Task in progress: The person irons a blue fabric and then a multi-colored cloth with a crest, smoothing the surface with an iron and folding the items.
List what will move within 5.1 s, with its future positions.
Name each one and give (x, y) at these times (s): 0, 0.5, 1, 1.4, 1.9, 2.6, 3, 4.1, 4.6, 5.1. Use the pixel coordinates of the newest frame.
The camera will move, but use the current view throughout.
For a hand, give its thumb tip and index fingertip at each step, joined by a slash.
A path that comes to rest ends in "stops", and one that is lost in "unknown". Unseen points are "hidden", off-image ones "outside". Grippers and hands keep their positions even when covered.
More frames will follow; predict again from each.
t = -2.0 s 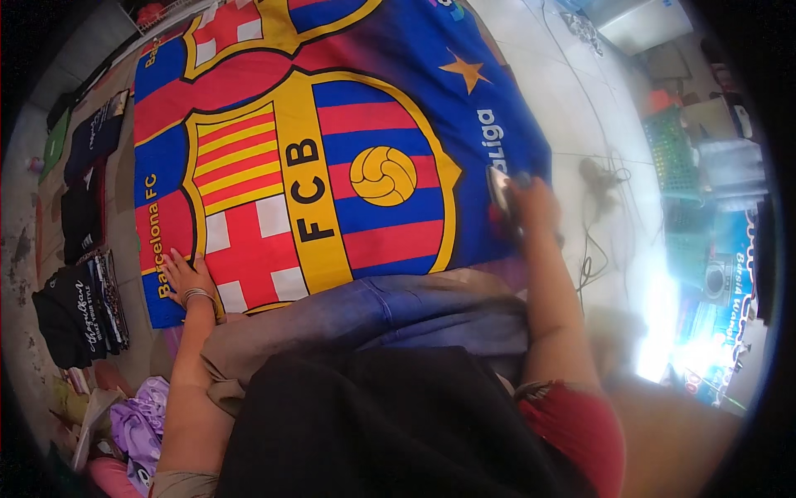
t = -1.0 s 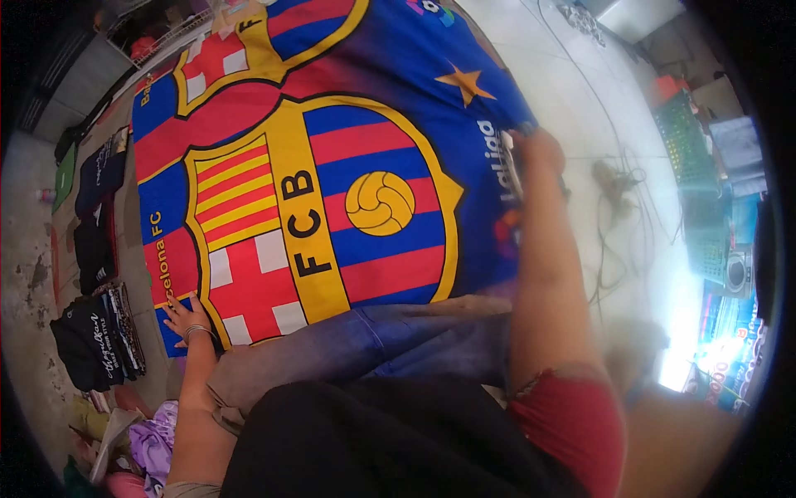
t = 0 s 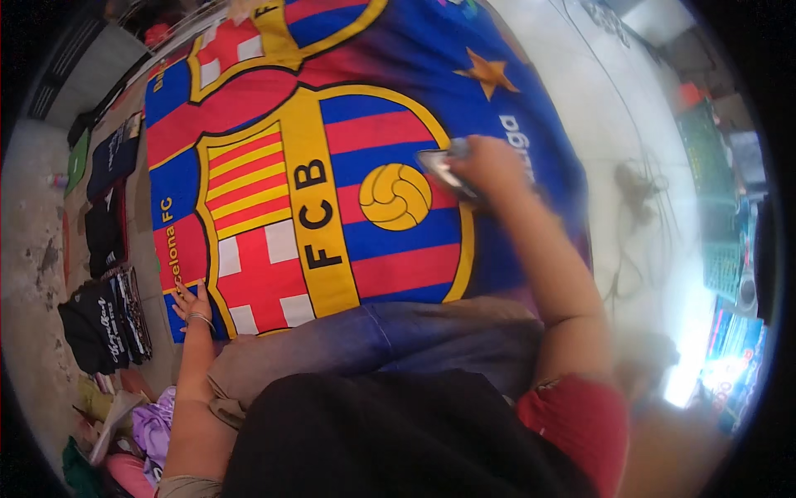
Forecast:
clothes iron: (450, 171) (503, 123) (445, 101) (528, 184) (567, 171) (476, 209) (566, 211) (419, 218) (414, 278) (348, 103)
FC Barcelona crest cloth: hidden hidden hidden hidden (324, 151) (334, 148) hidden hidden hidden (320, 166)
right hand: (452, 157)/(472, 147) (494, 95)/(515, 97) (438, 82)/(461, 83) (531, 149)/(553, 154) (572, 140)/(587, 150) (483, 211)/(509, 205) (570, 185)/(587, 194) (421, 220)/(441, 198) (414, 292)/(436, 270) (321, 87)/(343, 66)

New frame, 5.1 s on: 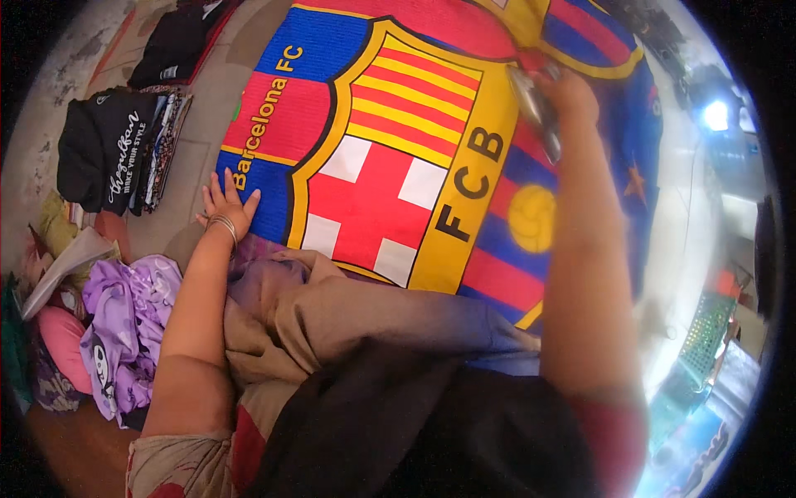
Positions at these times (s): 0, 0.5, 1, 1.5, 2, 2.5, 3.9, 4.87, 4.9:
clothes iron: (537, 106) (419, 261) (425, 271) (506, 258) (581, 285) (580, 298) (412, 247) (357, 157) (353, 166)
FC Barcelona crest cloth: (466, 131) (469, 130) (472, 130) (475, 130) (467, 131) (456, 130) (367, 127) (352, 97) (363, 99)
right hand: (531, 76)/(553, 74) (417, 273)/(441, 255) (414, 281)/(438, 268) (506, 261)/(528, 250) (590, 272)/(603, 283) (588, 279)/(590, 274) (430, 276)/(437, 253) (349, 129)/(358, 102) (351, 148)/(358, 116)

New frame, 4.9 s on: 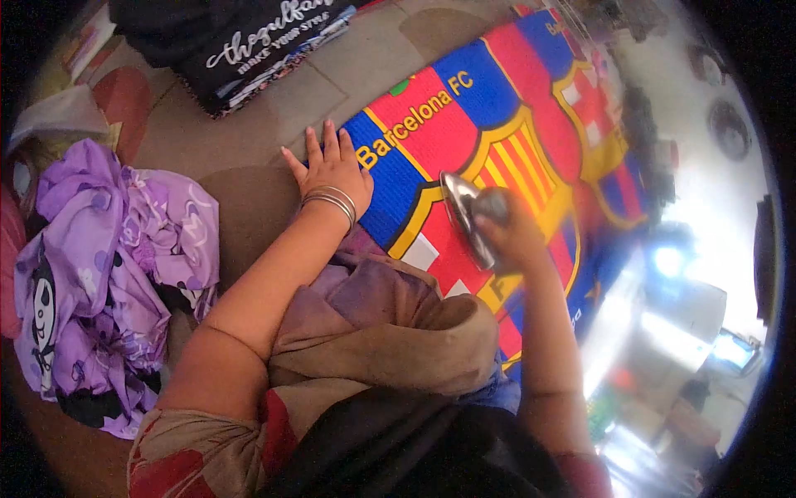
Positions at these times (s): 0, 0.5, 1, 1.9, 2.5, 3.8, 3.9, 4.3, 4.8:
clothes iron: (474, 218) (470, 90) (506, 158) (493, 255) (551, 172) (502, 293) (526, 256) (567, 225) (545, 334)
FC Barcelona crest cloth: (529, 187) (488, 190) (503, 192) (531, 196) (509, 200) (525, 202) (526, 202) (522, 203) (533, 203)
left hand: (360, 169)/(342, 130) (394, 185)/(382, 139) unknown
right hand: (488, 207)/(498, 183) (492, 67)/(495, 54) (530, 139)/(535, 121) (516, 252)/(525, 231) (570, 151)/(577, 140) (508, 301)/(526, 290) (536, 262)/(550, 258) (586, 215)/(590, 220) (552, 355)/(562, 347)

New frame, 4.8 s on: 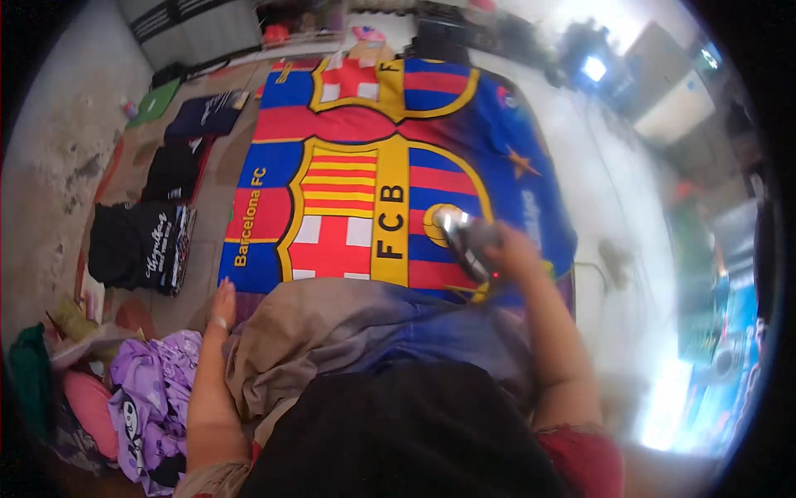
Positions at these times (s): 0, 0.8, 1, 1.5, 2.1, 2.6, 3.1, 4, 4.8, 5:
clothes iron: (470, 244) (632, 348) (602, 322) (611, 313) stops
FC Barcelona crest cloth: (392, 174) (392, 174) (392, 174) (392, 174) (387, 177) (381, 171) (393, 135) (389, 253) stops
left hand: (238, 292)/(231, 276) (207, 328)/(214, 331) (187, 329)/(194, 333) (196, 308)/(205, 315) (210, 276)/(220, 284) (201, 241)/(205, 246) (58, 206)/(68, 204) (113, 344)/(118, 338) (188, 303)/(183, 304) (211, 261)/(202, 259)
right hand: (493, 252)/(501, 236) (636, 352)/(636, 346) (602, 326)/(603, 324) (605, 323)/(605, 327) (549, 273)/(540, 273) (565, 242)/(559, 234) (693, 225)/(684, 209) (624, 334)/(618, 317) (578, 295)/(582, 291) (555, 260)/(564, 257)

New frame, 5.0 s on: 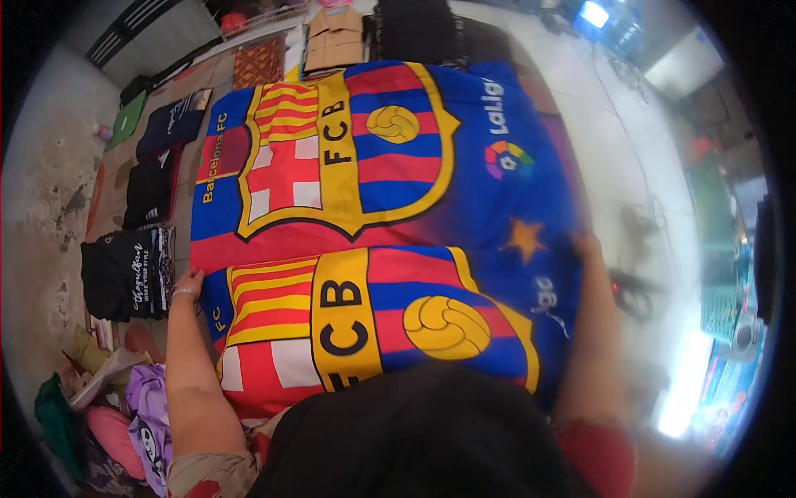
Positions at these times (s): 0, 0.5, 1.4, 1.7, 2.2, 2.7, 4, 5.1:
clothes iron: (629, 296) (629, 296) (629, 296) (629, 296) (629, 296) (629, 296) (458, 263) (575, 210)
FC Barcelona crest cloth: (379, 237) (369, 245) (367, 249) (364, 250) (373, 246) (378, 259) (372, 252) hidden
left hand: (199, 273)/(192, 271) (201, 264)/(192, 270) (195, 279)/(185, 276) (242, 217)/(237, 196) (216, 241)/(202, 222) (209, 267)/(194, 252) (247, 250)/(222, 239) unknown
right hand: (571, 232)/(581, 228) (586, 236)/(593, 239) (590, 248)/(594, 251) (481, 201)/(480, 191) (566, 204)/(570, 193) (585, 273)/(590, 262) (443, 276)/(456, 263) (579, 178)/(593, 193)

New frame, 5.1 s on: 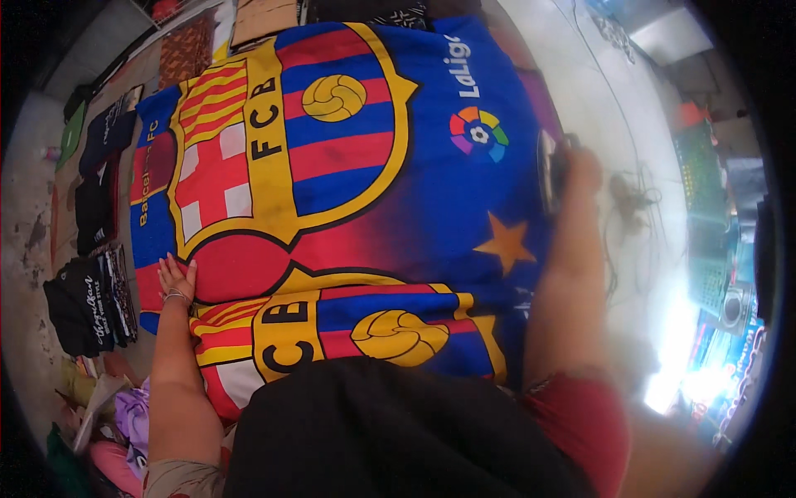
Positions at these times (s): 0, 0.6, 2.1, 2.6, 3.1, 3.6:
clothes iron: (552, 172) (479, 127) (269, 281) (283, 107) (304, 275) (224, 142)
right hand: (556, 138)/(572, 153) (483, 114)/(503, 123) (284, 288)/(296, 260) (287, 79)/(320, 61) (331, 271)/(340, 241) (241, 98)/(253, 82)

